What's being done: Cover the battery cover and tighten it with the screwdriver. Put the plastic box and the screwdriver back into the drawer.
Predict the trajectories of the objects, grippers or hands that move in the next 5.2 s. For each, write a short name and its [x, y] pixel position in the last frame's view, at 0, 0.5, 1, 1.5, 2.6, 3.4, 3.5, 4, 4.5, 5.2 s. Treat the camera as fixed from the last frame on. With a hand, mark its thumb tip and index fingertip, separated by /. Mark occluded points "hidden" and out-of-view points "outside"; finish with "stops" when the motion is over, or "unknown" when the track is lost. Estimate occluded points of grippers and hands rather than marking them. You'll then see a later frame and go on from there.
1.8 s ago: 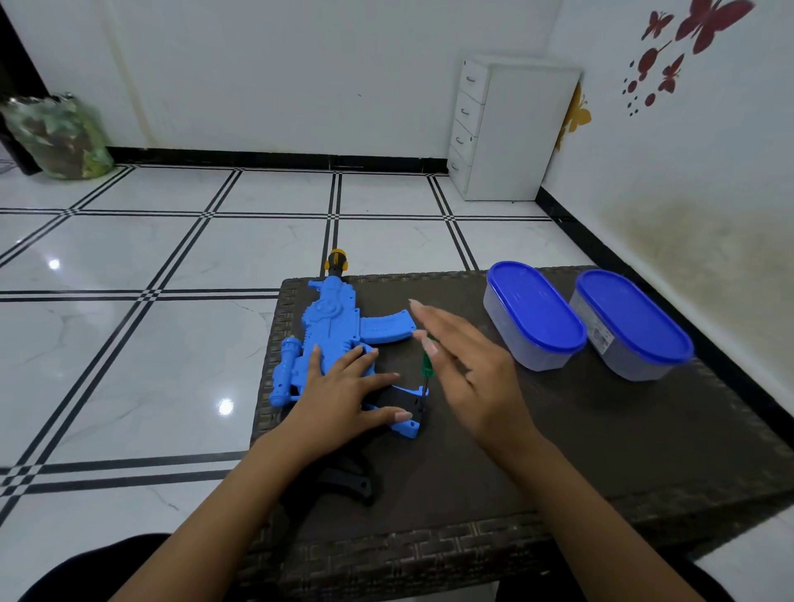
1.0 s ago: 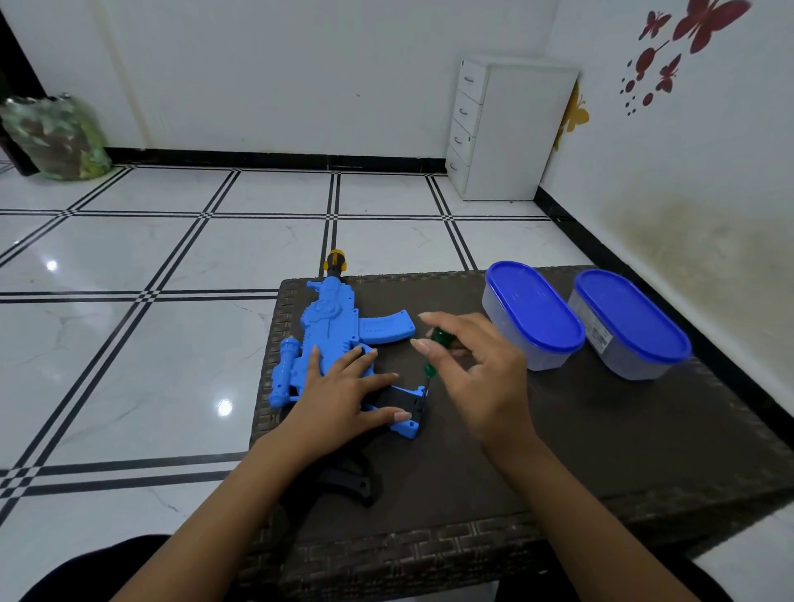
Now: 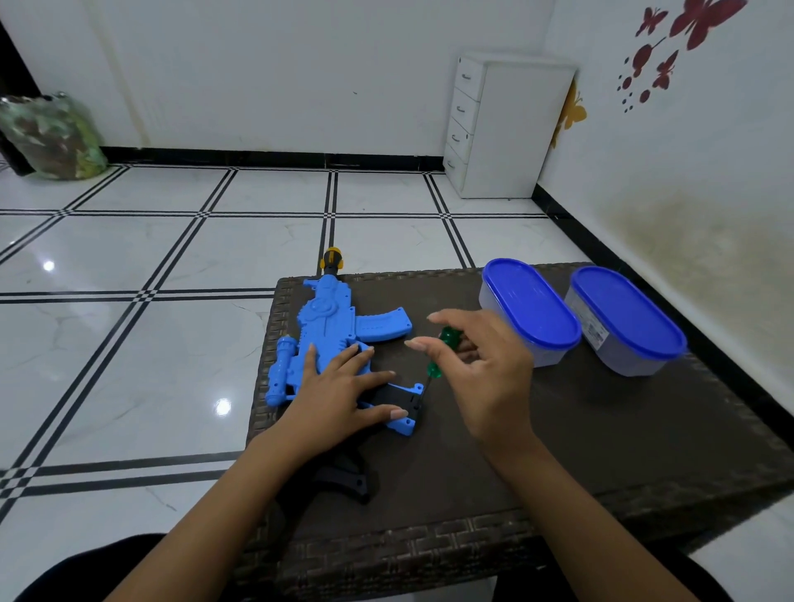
green-handled screwdriver: [437, 364] [434, 368] [436, 366] [431, 364] [402, 361] [451, 318] [454, 307] [490, 283] [511, 235] [490, 246]
oval plastic box with blue lid: [530, 310] [530, 310] [530, 310] [530, 310] [530, 310] [530, 310] [530, 310] [531, 266] [571, 227] [545, 232]
oval plastic box with blue lid: [624, 319] [624, 319] [624, 319] [624, 319] [624, 319] [624, 319] [624, 319] [624, 319] [621, 314] [593, 337]
left hand: [405, 414]/[400, 366] [403, 414]/[401, 366] [403, 414]/[401, 367] [408, 413]/[400, 368] [404, 356]/[418, 363] [467, 321]/[477, 326] [467, 308]/[478, 313] [521, 260]/[516, 281] [559, 221]/[524, 246] [537, 222]/[498, 255]
right hand: [416, 335]/[429, 316] [417, 337]/[419, 315] [430, 334]/[428, 304] [426, 333]/[428, 296] [422, 377]/[436, 384] [576, 312]/[580, 343] [574, 309]/[577, 339] [581, 305]/[571, 318] [684, 285]/[697, 307] [676, 292]/[674, 314]

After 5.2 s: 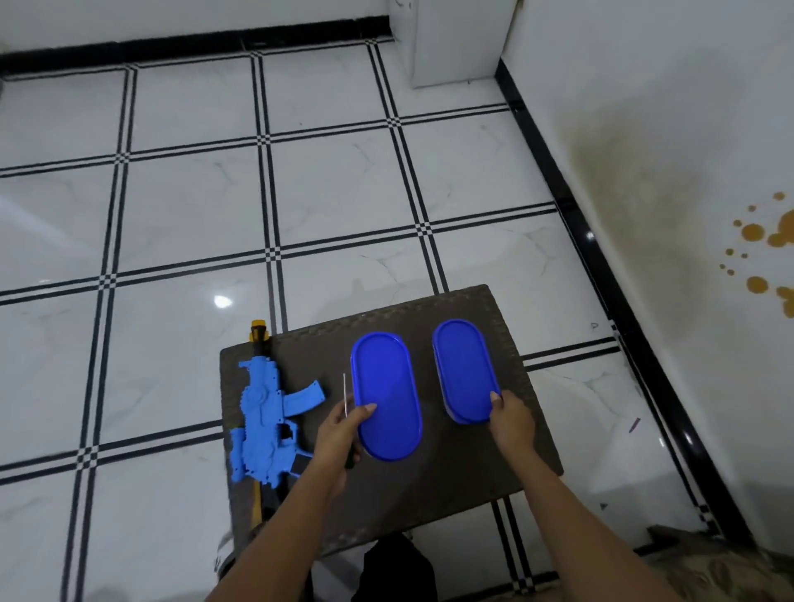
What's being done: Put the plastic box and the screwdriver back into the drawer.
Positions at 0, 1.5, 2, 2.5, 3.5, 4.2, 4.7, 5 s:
green-handled screwdriver: [346, 416] outside outside outside outside outside outside outside
oval plastic box with blue lid: [386, 396] outside outside outside outside outside outside outside
oval plastic box with blue lid: [465, 371] outside outside outside outside outside outside outside
left hand: [374, 405]/[361, 396] outside outside outside outside outside outside outside
right hand: [493, 392]/[488, 409] outside outside outside outside outside outside outside

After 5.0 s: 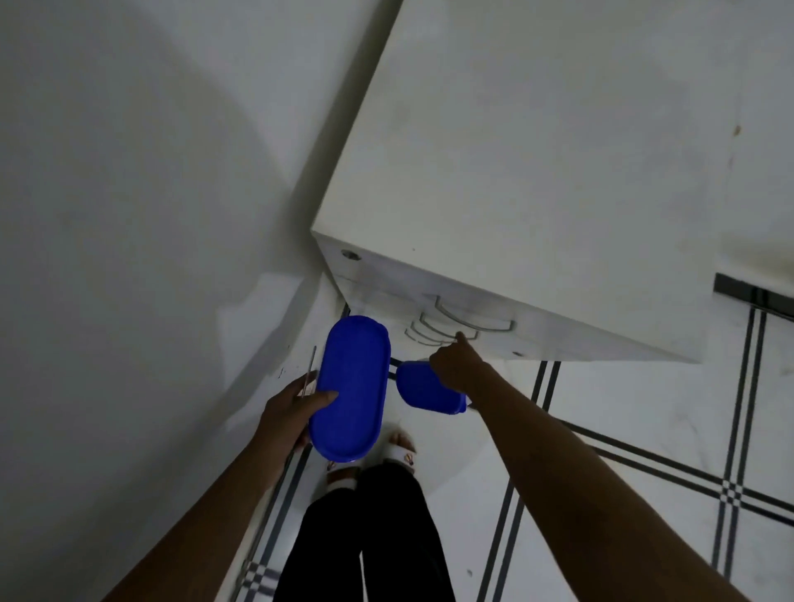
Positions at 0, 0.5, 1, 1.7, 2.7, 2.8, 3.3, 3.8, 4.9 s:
green-handled screwdriver: [305, 386] [277, 444] [251, 450] [308, 436] [363, 384] [357, 384] [374, 380] [383, 319] hidden
oval plastic box with blue lid: [351, 387] [332, 444] [317, 440] [367, 400] [431, 359] [430, 355] [431, 349] [431, 349] hidden
oval plastic box with blue lid: [429, 387] [402, 445] [386, 496] [486, 374] [501, 375] [501, 375] [501, 375] [501, 375] hidden
white drawer with metal handle: [448, 330] [434, 378] [434, 409] [434, 409] [434, 409] [434, 409] [434, 409] [434, 409] [463, 335]
left hand: [342, 392]/[326, 372] [311, 457]/[301, 414] [293, 467]/[287, 419] [356, 408]/[354, 395] [378, 373]/[382, 380] [369, 378]/[377, 386] [385, 358]/[389, 371] [327, 367]/[339, 377] [353, 300]/[373, 317]
right hand: [443, 365]/[449, 375] [423, 423]/[425, 428] [426, 471]/[418, 472] [516, 416]/[507, 424] [456, 368]/[460, 370] [457, 364]/[461, 361] [379, 395]/[374, 392] [378, 327]/[384, 326] [582, 395]/[589, 381]

